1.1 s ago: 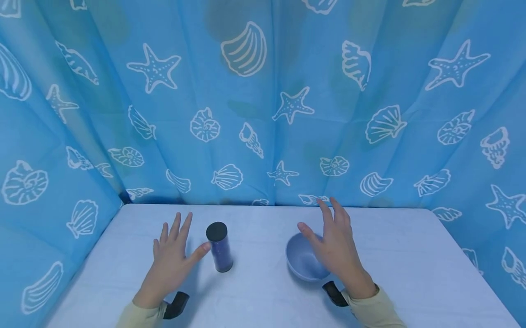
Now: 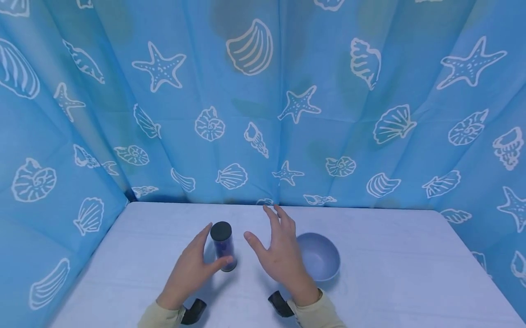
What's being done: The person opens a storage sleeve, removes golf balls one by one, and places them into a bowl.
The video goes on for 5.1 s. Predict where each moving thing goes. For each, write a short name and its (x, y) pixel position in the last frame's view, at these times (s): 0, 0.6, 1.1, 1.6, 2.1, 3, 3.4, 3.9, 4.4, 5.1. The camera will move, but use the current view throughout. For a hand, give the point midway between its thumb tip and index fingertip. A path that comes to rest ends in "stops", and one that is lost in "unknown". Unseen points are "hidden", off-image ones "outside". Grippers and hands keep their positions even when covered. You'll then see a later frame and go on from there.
black round tube cap: (221, 231) (221, 230) (221, 230) (225, 229) (230, 230) (239, 233) (242, 235) stops
left hand: (227, 236) (233, 240) (232, 238) (233, 237) (234, 237) (235, 238) stops
right hand: (260, 216) (246, 222) (245, 222) (244, 222) (246, 220) (242, 225) stops

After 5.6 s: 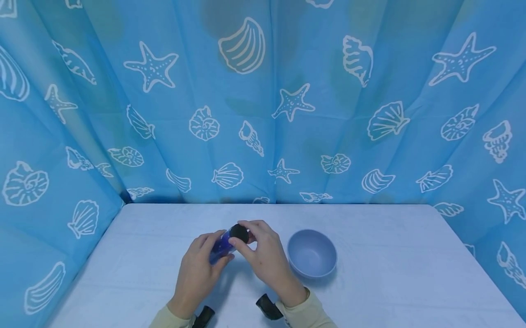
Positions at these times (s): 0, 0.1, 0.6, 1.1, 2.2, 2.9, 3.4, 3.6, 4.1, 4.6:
black round tube cap: (239, 234) (239, 234) (239, 233) (243, 231) (253, 233) (254, 242) (254, 248) (254, 249) (254, 252) (254, 255)
right hand: (240, 227) (240, 226) (240, 225) (243, 222) (253, 224) (254, 237) (254, 241) (254, 243) (255, 247) (255, 251)

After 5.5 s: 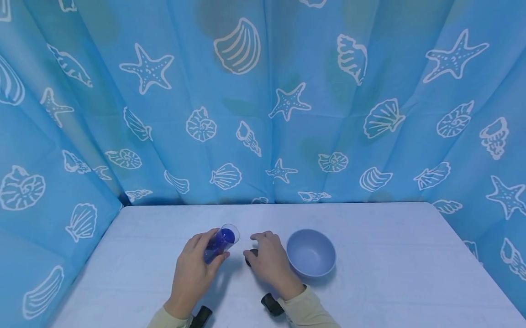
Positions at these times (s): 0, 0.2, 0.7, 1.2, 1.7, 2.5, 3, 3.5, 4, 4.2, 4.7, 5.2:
clear plastic golf ball tube: (218, 245) (218, 245) (218, 245) (219, 245) (218, 245) (215, 245) (213, 244) (211, 243) stops
blue golf ball: (215, 247) (215, 247) (215, 247) (216, 247) (216, 248) (214, 249) (210, 247) (207, 244) (203, 242) (203, 241) (212, 243) (210, 244)
right hand: (253, 242) (251, 235) (249, 226) (242, 226) (241, 227) (240, 229) stops

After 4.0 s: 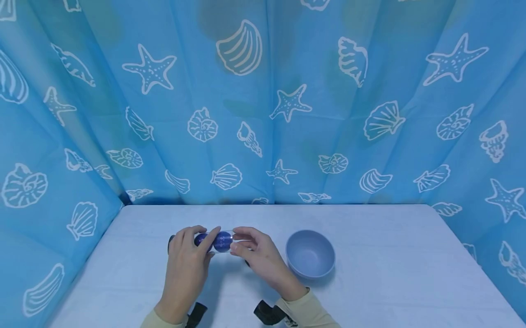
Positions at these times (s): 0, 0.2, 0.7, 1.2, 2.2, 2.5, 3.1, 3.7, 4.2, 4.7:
blue golf ball: (223, 241) (222, 242) (231, 241) (233, 239) (243, 233) (245, 232) (259, 232) (279, 233) (290, 238) (298, 240)
right hand: (238, 233) (237, 234) (238, 233) (239, 231) (248, 224) (251, 224) (263, 226) (282, 227) (294, 231) (300, 233)

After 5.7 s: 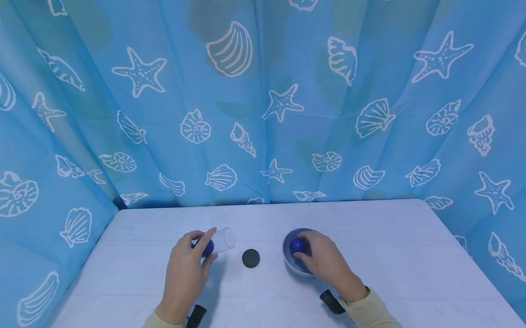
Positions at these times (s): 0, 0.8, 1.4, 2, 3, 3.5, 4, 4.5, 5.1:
right hand: (299, 242) (298, 245) (298, 245) (291, 237) (268, 224) (255, 222) (243, 227) (240, 224) (234, 230)

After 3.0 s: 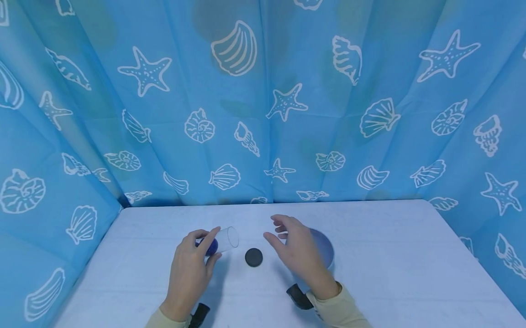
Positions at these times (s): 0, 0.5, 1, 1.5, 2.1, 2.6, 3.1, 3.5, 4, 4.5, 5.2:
blue golf ball: (208, 245) (208, 245) (208, 245) (209, 245) (208, 245) (205, 244) (204, 244) (212, 243) (233, 242) (236, 240) (240, 236)
right hand: (272, 223) (258, 221) (247, 226) (243, 223) (237, 229) (237, 231) (237, 231) (239, 232) (239, 233) (241, 232) (244, 229)

